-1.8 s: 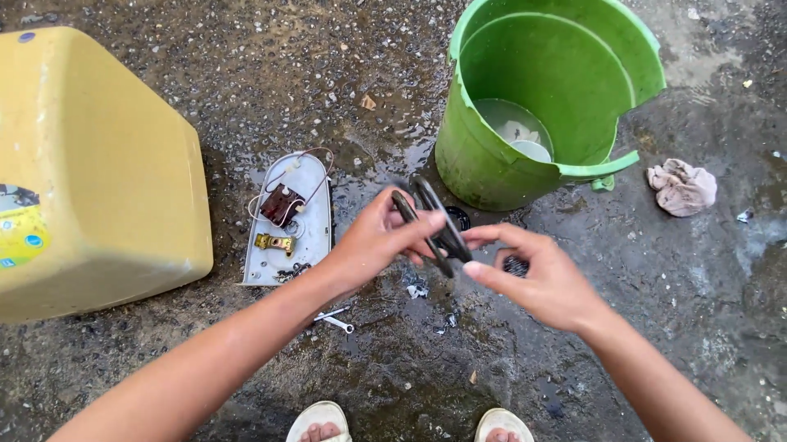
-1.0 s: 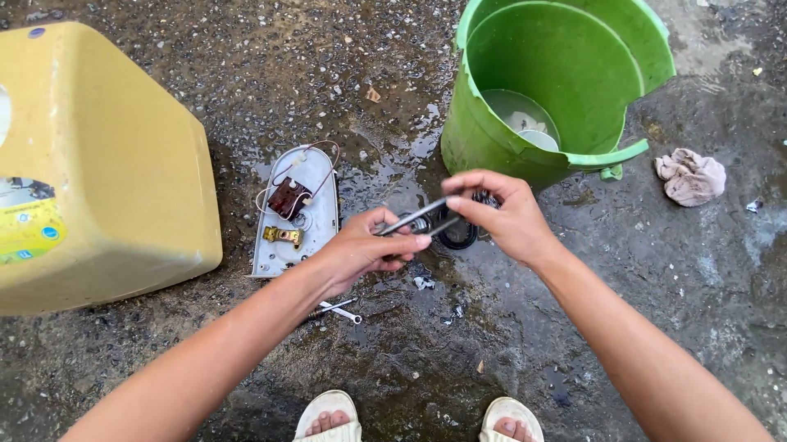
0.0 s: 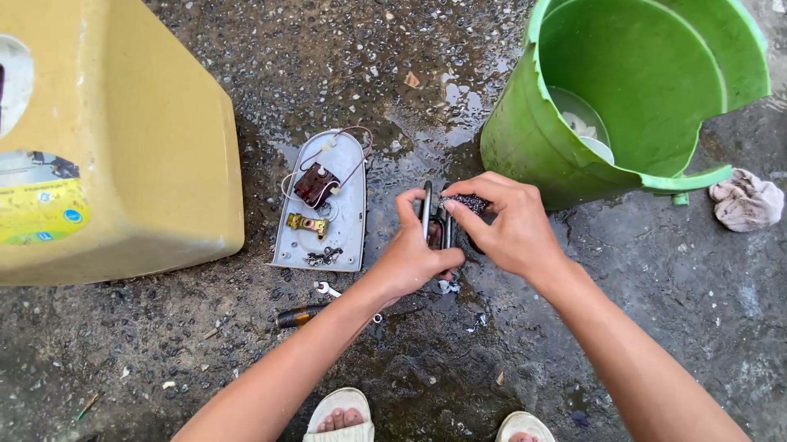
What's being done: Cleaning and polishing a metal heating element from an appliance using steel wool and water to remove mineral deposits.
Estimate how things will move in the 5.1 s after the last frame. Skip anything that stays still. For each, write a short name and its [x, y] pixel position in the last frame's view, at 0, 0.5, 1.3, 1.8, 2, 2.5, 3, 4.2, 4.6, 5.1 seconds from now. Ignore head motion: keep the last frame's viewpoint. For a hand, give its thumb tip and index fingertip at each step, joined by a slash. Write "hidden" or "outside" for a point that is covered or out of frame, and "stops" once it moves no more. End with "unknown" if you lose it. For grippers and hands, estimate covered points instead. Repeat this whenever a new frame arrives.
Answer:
bent metal heating element: [437, 225] [437, 215] [445, 207] [427, 213] [427, 212] [425, 213] [435, 211] [450, 218] [452, 222] [453, 239]
steel wool ball: [469, 204] [472, 205] [477, 184] [462, 195] [459, 204] [459, 204] [474, 187] [485, 218] [489, 206] [484, 222]
left hand: [453, 260]/[429, 202] [457, 251]/[434, 168] [465, 237]/[442, 162] [445, 228]/[420, 153] [444, 231]/[422, 154] [442, 233]/[422, 154] [449, 242]/[432, 158] [467, 256]/[447, 165] [475, 268]/[438, 167] [498, 297]/[424, 193]
right hand: [454, 206]/[444, 195] [454, 205]/[448, 197] [456, 181]/[451, 173] [438, 192]/[432, 182] [439, 202]/[430, 193] [438, 201]/[431, 190] [456, 179]/[448, 170] [462, 214]/[455, 207] [468, 200]/[460, 192] [474, 217]/[462, 207]

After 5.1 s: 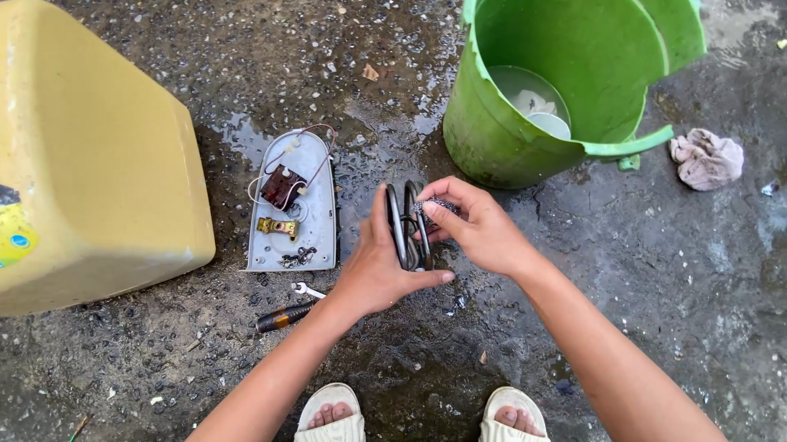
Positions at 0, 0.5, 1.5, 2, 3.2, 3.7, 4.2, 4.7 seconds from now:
bent metal heating element: [408, 227] [506, 280] [522, 298] [568, 285] [569, 290] [563, 300] [568, 323] [565, 323]
steel wool ball: [439, 207] [520, 249] [576, 295] [582, 295] [589, 297] [596, 304] [589, 327] [573, 351]
left hand: [454, 278]/[378, 186] [495, 301]/[482, 274] [520, 282]/[524, 279] [557, 296]/[557, 287] [553, 314]/[546, 290] [534, 322]/[537, 310] [541, 346]/[549, 332] [539, 353]/[549, 337]
right hand: [429, 204]/[417, 196] [516, 239]/[502, 240] [591, 292]/[582, 282] [580, 296]/[584, 279] [577, 291]/[579, 287] [581, 292]/[580, 292] [578, 316]/[581, 315] [558, 341]/[563, 339]

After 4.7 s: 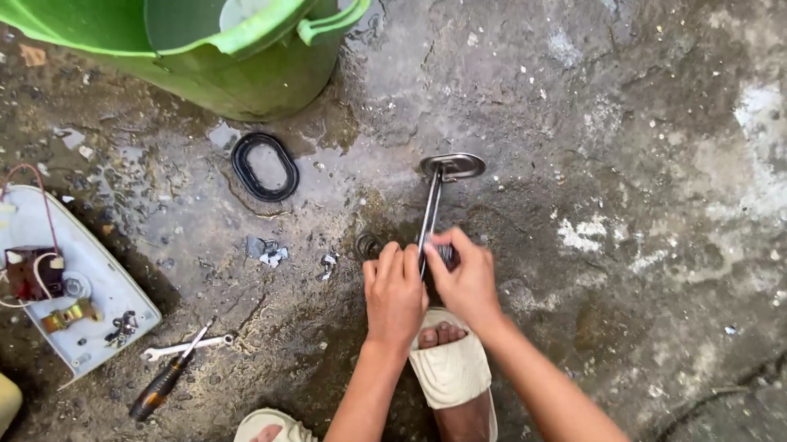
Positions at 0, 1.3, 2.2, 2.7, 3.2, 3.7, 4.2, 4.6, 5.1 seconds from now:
bent metal heating element: [428, 223] [429, 226] [417, 224] [366, 146] [396, 223] [414, 214] stops
steel wool ball: [443, 252] [450, 217] [447, 209] [444, 200] [451, 181] [460, 204] [454, 188] [452, 176] [444, 171]
left hand: [418, 268]/[415, 250] [418, 271]/[413, 264] [406, 259]/[404, 257] [369, 175]/[367, 174] [431, 223]/[425, 231] [437, 212]/[414, 188] [435, 209]/[402, 158] stops
right hand: [424, 250]/[429, 244] [435, 213]/[441, 209] [434, 201]/[436, 200] [440, 206]/[446, 184] [453, 188]/[454, 169] [457, 209]/[461, 190] [441, 188]/[444, 178] [438, 178]/[442, 168] [436, 175]/[441, 166]

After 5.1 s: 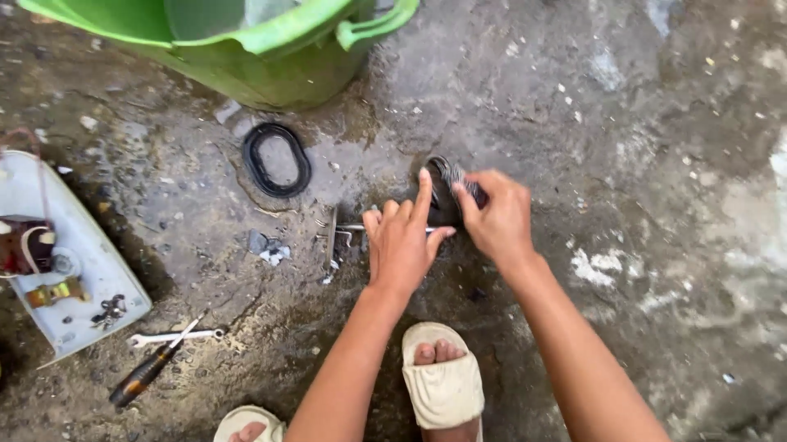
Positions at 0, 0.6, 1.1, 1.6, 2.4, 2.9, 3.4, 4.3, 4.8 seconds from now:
bent metal heating element: [430, 227] [432, 223] [432, 222] [432, 223] [431, 225] [430, 223] [429, 226] [416, 228] [396, 196]
steel wool ball: [465, 185] [458, 164] [471, 198] [474, 202] [463, 175] [475, 210] [452, 169] [467, 256] [477, 246]
left hand: [452, 232]/[425, 172] [453, 230]/[426, 173] [451, 228]/[425, 174] [452, 229]/[426, 175] [451, 230]/[429, 178] [449, 229]/[427, 177] [450, 231]/[428, 179] [344, 263]/[341, 206] [358, 250]/[377, 250]
right hand: [456, 189]/[462, 180] [449, 165]/[455, 158] [461, 196]/[465, 191] [460, 199]/[469, 196] [453, 172]/[461, 168] [465, 210]/[471, 207] [449, 168]/[457, 167] [478, 252]/[471, 233] [478, 257]/[471, 240]

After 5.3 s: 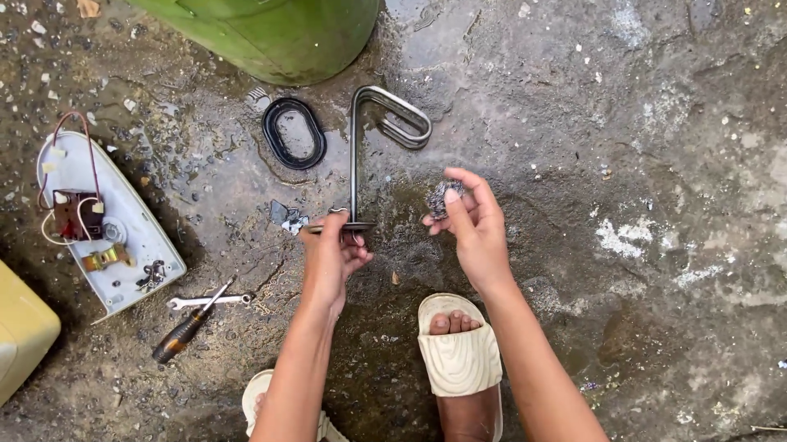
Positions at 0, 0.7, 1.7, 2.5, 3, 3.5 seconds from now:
bent metal heating element: [359, 153] [419, 159] [392, 134] [407, 190] [410, 190] [452, 157]
steel wool ball: [445, 199] [456, 230] [463, 215] hidden hidden hidden
left hand: [344, 210]/[332, 222] [359, 222]/[408, 228] [372, 228]/[365, 212] [407, 234]/[373, 215] [399, 234]/[373, 219] [399, 236]/[368, 207]
right hand: [454, 194]/[448, 175] [465, 201]/[446, 206] [465, 187]/[467, 168] [427, 133]/[420, 120] [408, 159]/[407, 142] [402, 204]/[404, 196]

